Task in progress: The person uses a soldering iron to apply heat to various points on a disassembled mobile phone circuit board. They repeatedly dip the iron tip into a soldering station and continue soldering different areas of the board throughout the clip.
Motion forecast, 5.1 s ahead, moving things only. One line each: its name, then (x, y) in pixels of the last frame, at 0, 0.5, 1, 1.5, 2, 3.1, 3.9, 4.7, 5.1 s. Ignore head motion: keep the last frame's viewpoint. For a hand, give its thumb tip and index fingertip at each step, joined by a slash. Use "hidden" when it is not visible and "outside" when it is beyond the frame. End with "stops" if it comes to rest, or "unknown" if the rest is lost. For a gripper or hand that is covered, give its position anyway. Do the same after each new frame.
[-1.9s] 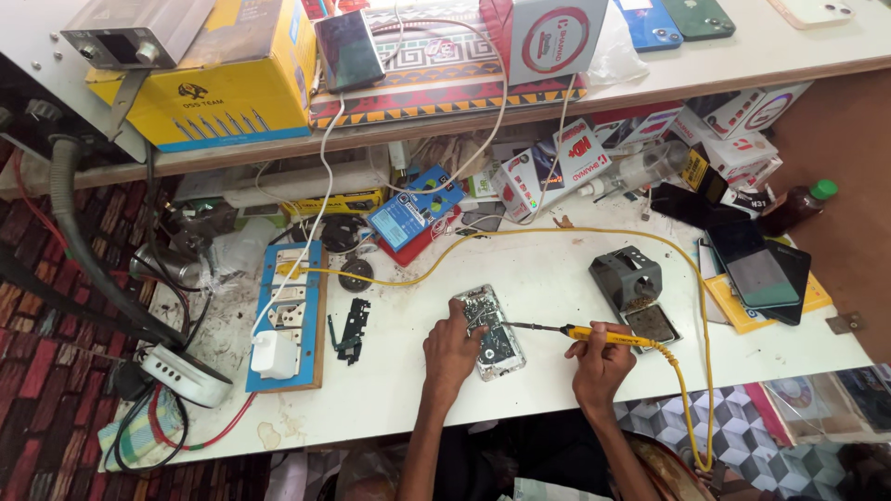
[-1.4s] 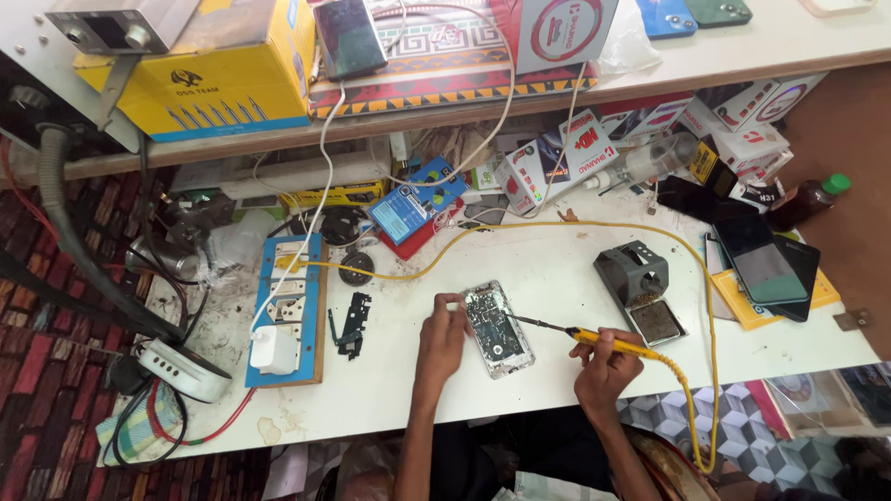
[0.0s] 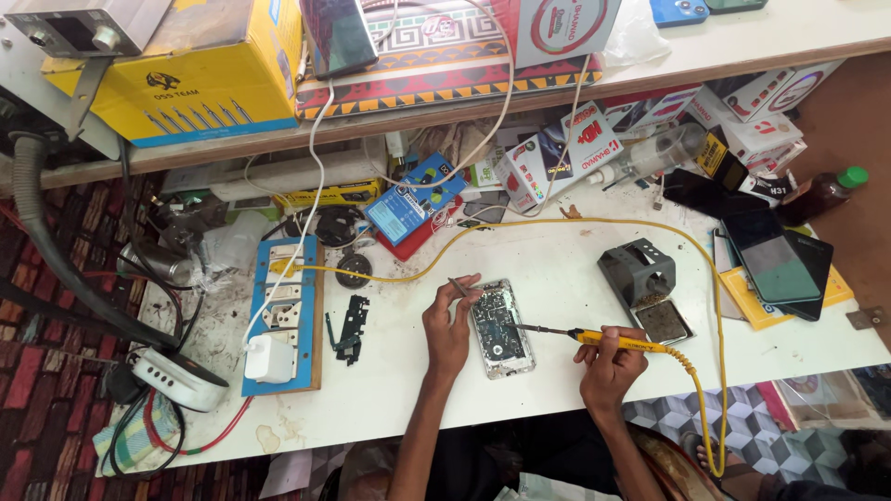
yellow soldering iron: (596, 338) (595, 339) (595, 338) (591, 324) (589, 326) (575, 318) (575, 315) (572, 322) (578, 324)
left hand: (472, 296)/(470, 283) (463, 293)/(460, 286) (463, 293)/(462, 296) (467, 300)/(473, 299) (470, 304)/(479, 299) stops
right hand: (611, 327)/(601, 333) (611, 329)/(601, 332) (612, 327)/(602, 331) (607, 319)/(603, 321) (602, 319)/(598, 322) (584, 310)/(580, 311) (588, 308)/(582, 311) (584, 315)/(580, 316) (593, 313)/(590, 315)

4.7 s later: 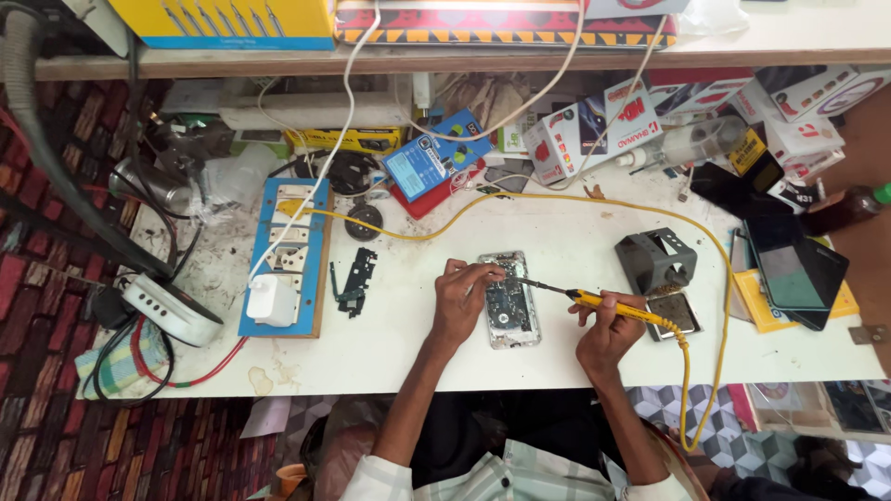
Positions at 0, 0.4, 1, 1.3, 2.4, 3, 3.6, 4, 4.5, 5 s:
yellow soldering iron: (593, 301) (597, 303) (637, 307) (643, 317) (620, 316) (621, 317) (624, 320) (623, 321) (620, 322) (630, 327)
thin metal tweezers: (482, 270) (480, 271) (480, 268) (481, 268) (484, 268) (485, 269) (485, 269) (487, 270) (487, 271) (414, 258)
left hand: (487, 273)/(498, 269) (490, 275)/(500, 271) (485, 268)/(494, 267) (488, 272)/(497, 267) (490, 274)/(500, 267) (491, 273)/(500, 267) (492, 273)/(500, 268) (493, 273)/(502, 268) (494, 273)/(502, 269) (435, 264)/(435, 252)
right hand: (608, 295)/(602, 296) (616, 295)/(610, 296) (663, 319)/(636, 298) (653, 311)/(639, 311) (633, 304)/(616, 311) (635, 306)/(620, 313) (640, 308)/(624, 314) (640, 309)/(621, 316) (631, 309)/(617, 317) (646, 316)/(628, 323)

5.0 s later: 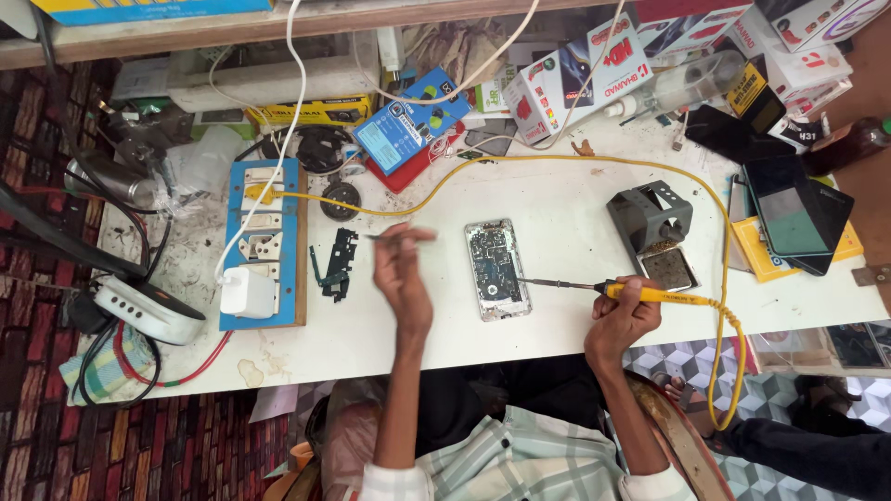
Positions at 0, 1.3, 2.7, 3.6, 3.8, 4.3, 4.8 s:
yellow soldering iron: (621, 291) (635, 345) (623, 401) (606, 373) (595, 371) (596, 384) (597, 363)
round dark solder tin: (340, 200) (481, 313) (503, 340) (498, 345) (493, 342) (487, 348) (447, 323)
thin metal tweezers: (387, 237) hidden (499, 405) (486, 407) (484, 402) (485, 406) (452, 387)
left hand: (410, 241)/(409, 228) (497, 335)/(460, 293) (521, 361)/(479, 331) (519, 357)/(474, 331) (512, 359)/(470, 329) (501, 361)/(467, 338) (467, 341)/(423, 320)
right hand: (637, 279)/(619, 287) (649, 344)/(642, 336) (622, 410)/(634, 392) (620, 378)/(611, 364) (601, 365)/(593, 358) (591, 386)/(596, 371) (606, 354)/(597, 353)

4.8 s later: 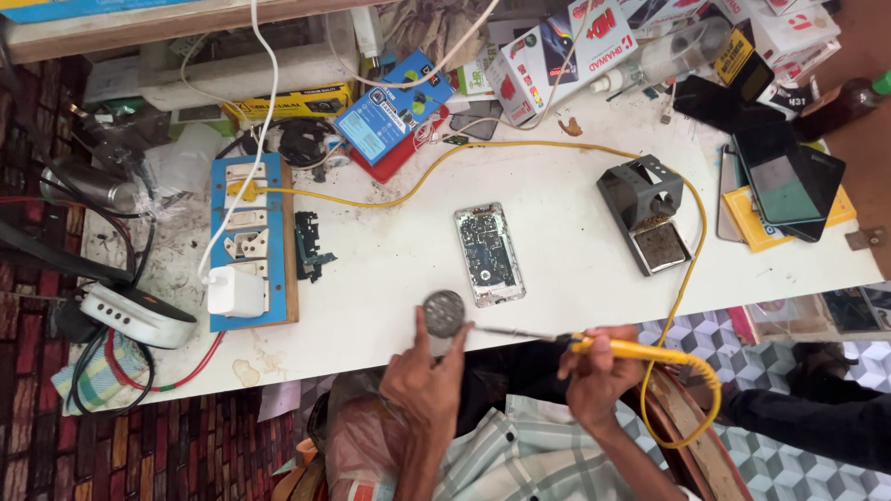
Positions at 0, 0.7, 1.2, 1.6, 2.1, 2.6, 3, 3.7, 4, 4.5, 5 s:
yellow soldering iron: (596, 345) (610, 262) (612, 264) (613, 264) (619, 264) (616, 271) (608, 267) (603, 266) (598, 265) (604, 270) (609, 277)
round dark solder tin: (443, 313) (388, 285) stops
thin metal tweezers: (451, 378) (408, 355) (445, 222) (452, 207) (457, 213) (456, 215) (457, 221) (465, 226) stops
left hand: (464, 330)/(418, 311) (415, 340)/(423, 328) (458, 222)/(462, 208) (460, 209)/(468, 199) (458, 215)/(465, 215) (458, 215)/(467, 215) (458, 226)/(472, 217) (471, 233)/(485, 225) stops
right hand: (605, 336)/(595, 336) (622, 250)/(610, 257) (624, 252)/(612, 260) (623, 252)/(610, 259) (633, 255)/(617, 260) (628, 259)/(614, 264) (618, 254)/(603, 261) (611, 252)/(600, 261) (607, 251)/(596, 259) (612, 257)/(603, 265) (620, 263)/(610, 268)

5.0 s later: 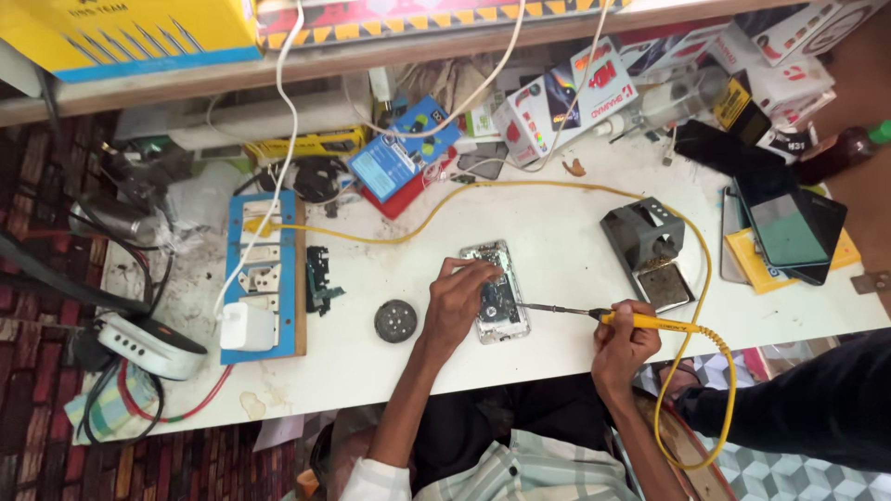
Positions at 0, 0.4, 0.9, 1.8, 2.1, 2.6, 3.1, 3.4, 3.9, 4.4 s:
yellow soldering iron: (615, 317) (625, 314) (628, 312) (629, 304) (616, 306) (609, 305) (604, 306) (604, 306) (602, 319) (600, 331)
thin metal tweezers: (477, 269) (466, 263) (455, 257) (463, 263) stops
left hand: (482, 275)/(493, 266) (466, 263)/(478, 253) (458, 260)/(466, 260) (466, 266)/(479, 259) stops
right hand: (626, 304)/(617, 308) (639, 305)/(622, 303) (642, 307)/(624, 305) (638, 294)/(633, 303) (622, 295)/(618, 303) (615, 290)/(614, 302) (609, 293)/(610, 302) (608, 293)/(609, 302) (604, 308)/(608, 311) (599, 324)/(614, 327)

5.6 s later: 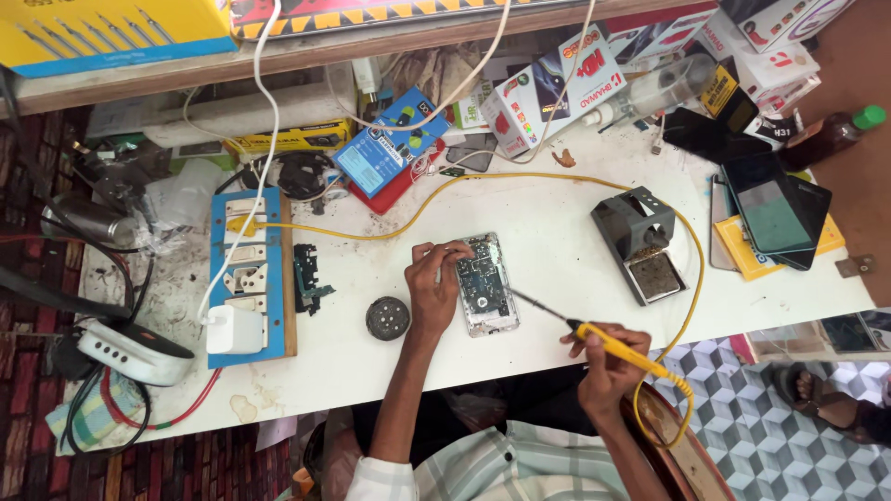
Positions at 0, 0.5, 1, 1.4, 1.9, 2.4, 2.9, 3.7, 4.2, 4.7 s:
yellow soldering iron: (597, 338) (595, 314) (591, 331) (586, 337) (595, 321) (621, 289) (613, 293) (620, 286) (595, 278) (590, 279)
right hand: (595, 336)/(614, 332) (598, 310)/(609, 310) (590, 329)/(609, 329) (582, 334)/(598, 336) (598, 319)/(603, 315) (632, 283)/(622, 278) (623, 291)/(616, 295) (632, 275)/(622, 283) (605, 268)/(596, 275) (602, 266)/(593, 275)

